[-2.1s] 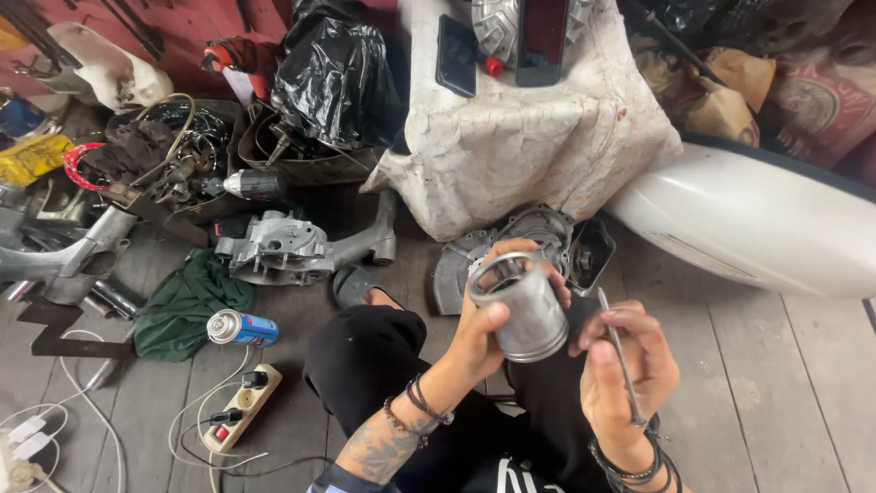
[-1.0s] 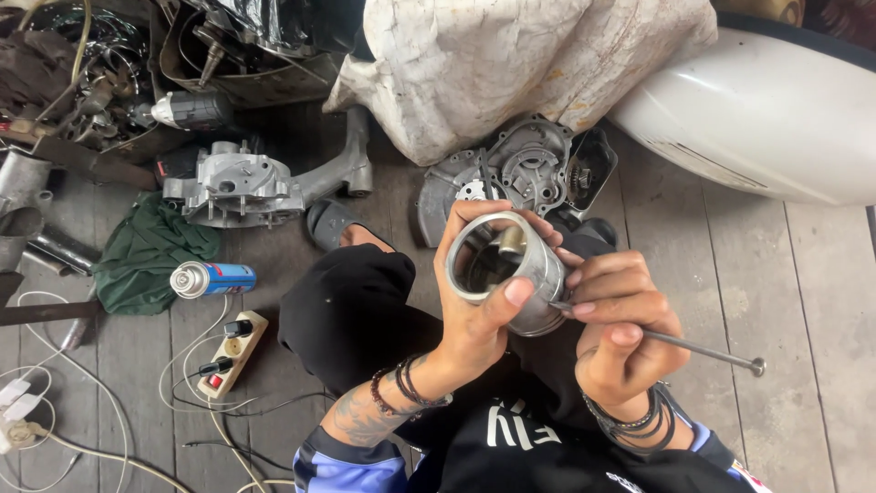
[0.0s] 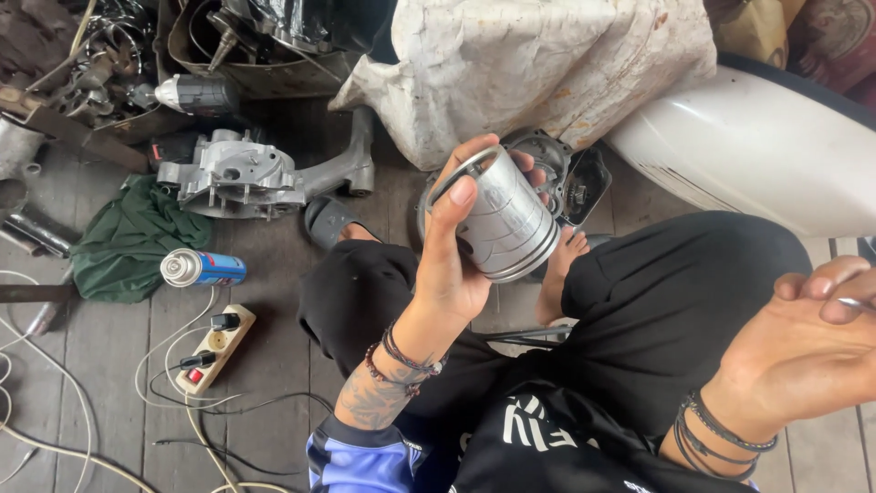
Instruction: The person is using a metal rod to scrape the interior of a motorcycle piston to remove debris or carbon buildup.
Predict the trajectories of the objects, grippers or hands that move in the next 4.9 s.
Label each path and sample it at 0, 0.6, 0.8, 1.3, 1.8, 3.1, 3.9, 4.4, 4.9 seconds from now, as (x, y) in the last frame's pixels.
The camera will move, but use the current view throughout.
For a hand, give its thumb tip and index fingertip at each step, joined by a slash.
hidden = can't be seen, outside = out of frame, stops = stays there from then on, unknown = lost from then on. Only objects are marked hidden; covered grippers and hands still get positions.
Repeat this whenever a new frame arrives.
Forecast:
silver motorcycle piston: (495, 215) (523, 220) (538, 212) (527, 213) (504, 189) (562, 197) (555, 198) (553, 197) (548, 198)
long nail-like metal rod: (860, 305) (731, 253) (677, 243) (680, 241) (752, 240) (695, 267) (698, 265) (699, 262) (692, 263)
left hand: (469, 188)/(495, 141) (500, 217)/(528, 157) (531, 220)/(539, 162) (495, 193)/(523, 155) (471, 162)/(492, 125) (562, 185)/(568, 152) (564, 196)/(558, 158) stops
right hand: outside/(847, 316) (713, 246)/(670, 232) (661, 237)/(620, 239) (672, 234)/(626, 236) (754, 228)/(707, 226) (653, 248)/(621, 256) (650, 246)/(626, 255) (648, 240)/(624, 251) (637, 241)/(614, 255)

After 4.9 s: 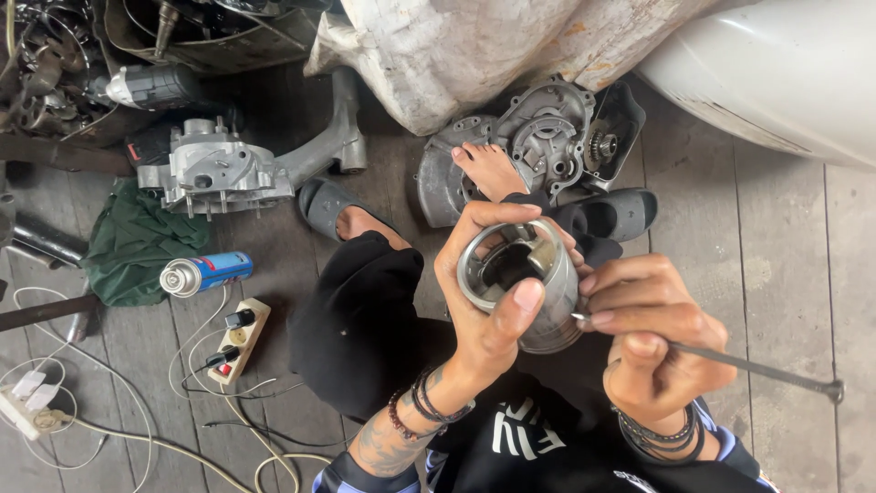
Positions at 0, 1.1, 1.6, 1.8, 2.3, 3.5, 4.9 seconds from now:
silver motorcycle piston: (523, 282) (522, 285) (527, 285) (525, 284) (524, 286) (542, 301) (542, 305)
long nail-like metal rod: (705, 353) (698, 354) (704, 345) (698, 351) (700, 348) (735, 371) (726, 316)
left hand: (536, 289)/(533, 216) (538, 285)/(532, 216) (541, 287)/(537, 216) (540, 285)/(538, 215) (541, 284)/(532, 216) (525, 295)/(564, 224) (514, 293)/(570, 231)
right hand: (637, 324)/(610, 322) (634, 324)/(606, 320) (639, 305)/(615, 312) (632, 316)/(604, 315) (631, 312)/(608, 312) (717, 365)/(676, 338) (725, 316)/(693, 310)

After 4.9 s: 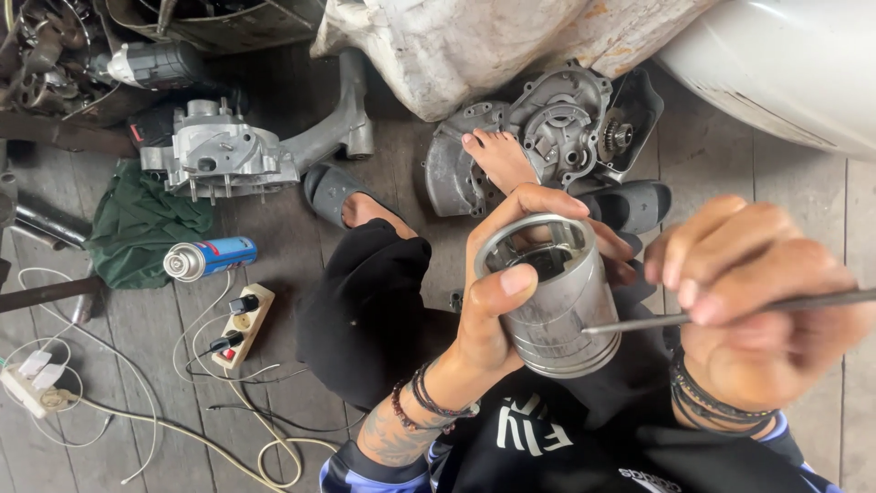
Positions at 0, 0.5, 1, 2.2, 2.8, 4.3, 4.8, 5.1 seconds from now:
silver motorcycle piston: (550, 296) (548, 297) (545, 299) (508, 241) (481, 223) (531, 295) (517, 289) (507, 281)
long nail-like metal rod: (746, 310) (744, 292) (738, 317) (581, 82) (567, 30) (700, 278) (702, 322) (695, 335)
left hand: (522, 283)/(581, 218) (517, 286)/(572, 224) (518, 299)/(553, 228) (465, 202)/(515, 155) (421, 177)/(478, 126) (512, 271)/(534, 208) (507, 283)/(525, 208) (503, 278)/(510, 204)
right hand: (745, 310)/(710, 302) (825, 330)/(796, 378) (786, 362)/(807, 390) (622, 82)/(585, 87) (593, 20)/(529, 52) (667, 281)/(638, 277) (647, 311)/(621, 311) (630, 317)/(611, 317)

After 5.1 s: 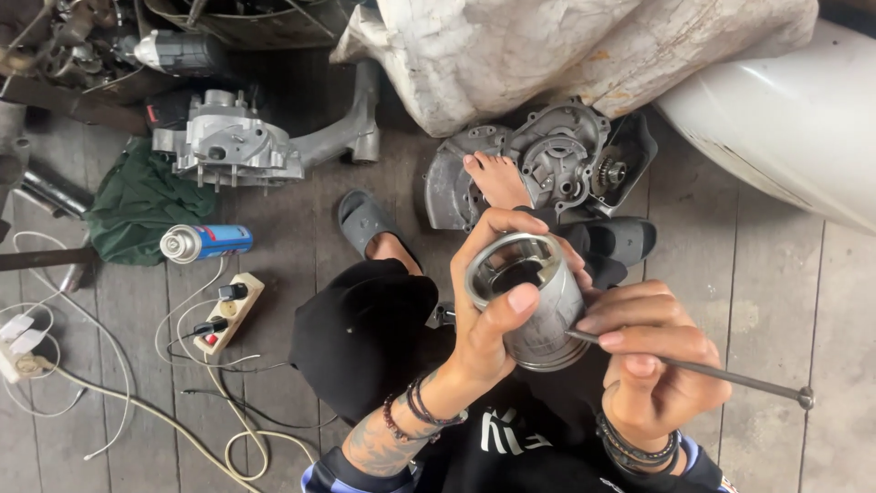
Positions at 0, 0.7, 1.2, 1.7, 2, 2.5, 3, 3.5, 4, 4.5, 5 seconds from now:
long nail-like metal rod: (688, 366) (702, 377) (702, 384) (697, 381) (702, 378) (703, 372) (698, 372) (699, 365) (694, 368) (705, 382) (697, 370)
left hand: (529, 299)/(539, 233) (547, 316)/(538, 246) (547, 314)/(535, 246) (549, 312)/(536, 244) (554, 312)/(540, 240) (557, 313)/(541, 244) (554, 313)/(538, 241) (552, 314)/(539, 243) (553, 313)/(539, 239) (564, 324)/(543, 247) (556, 314)/(539, 237)

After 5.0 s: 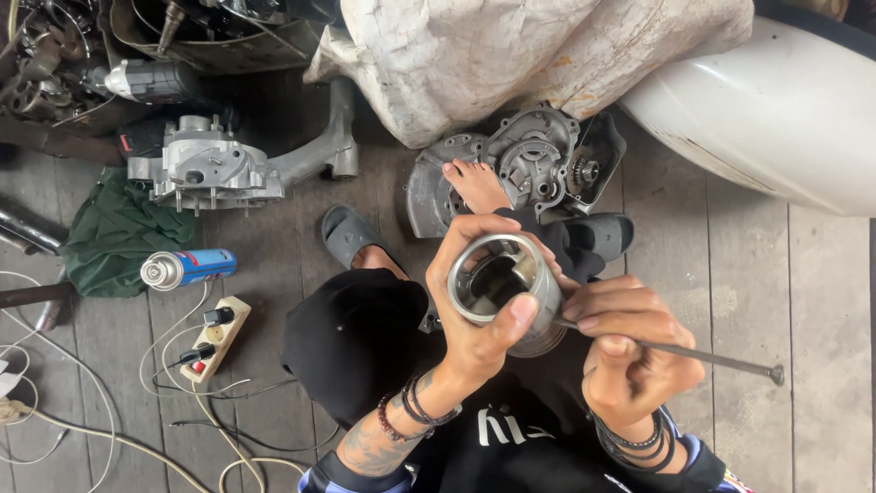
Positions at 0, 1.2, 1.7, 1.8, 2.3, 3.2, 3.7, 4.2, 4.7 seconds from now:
long nail-like metal rod: (668, 348) (684, 329) (675, 365) (673, 368) (695, 365) (681, 335) (673, 315) (665, 312) (664, 320)
left hand: (530, 303)/(510, 231) (504, 287)/(539, 222) (514, 293)/(542, 225) (512, 293)/(542, 225) (522, 300)/(537, 229) (526, 296)/(524, 228) (533, 284)/(525, 226) (528, 286)/(519, 229) (534, 295)/(521, 236)
right hand: (606, 321)/(597, 328) (665, 321)/(635, 314) (613, 348)/(621, 333) (621, 341)/(613, 330) (630, 344)/(623, 329) (606, 318)/(603, 316) (607, 296)/(608, 302) (599, 296)/(605, 299) (598, 304)/(605, 308)

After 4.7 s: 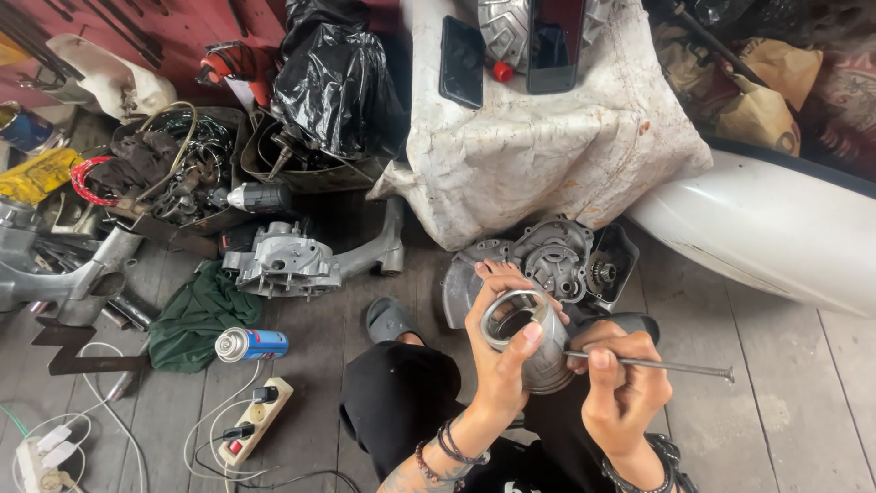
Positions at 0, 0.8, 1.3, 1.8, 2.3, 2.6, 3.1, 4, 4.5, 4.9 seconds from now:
long nail-like metal rod: (647, 363) (653, 361) (657, 356) (661, 370) stops
right hand: (593, 350)/(600, 355) (599, 355)/(599, 362) (613, 352)/(608, 355) (608, 357)/(604, 363) (599, 360)/(598, 364) (600, 359)/(602, 366) (604, 363)/(604, 368) (610, 361)/(605, 367) (598, 363)/(595, 369) (600, 361)/(597, 367)

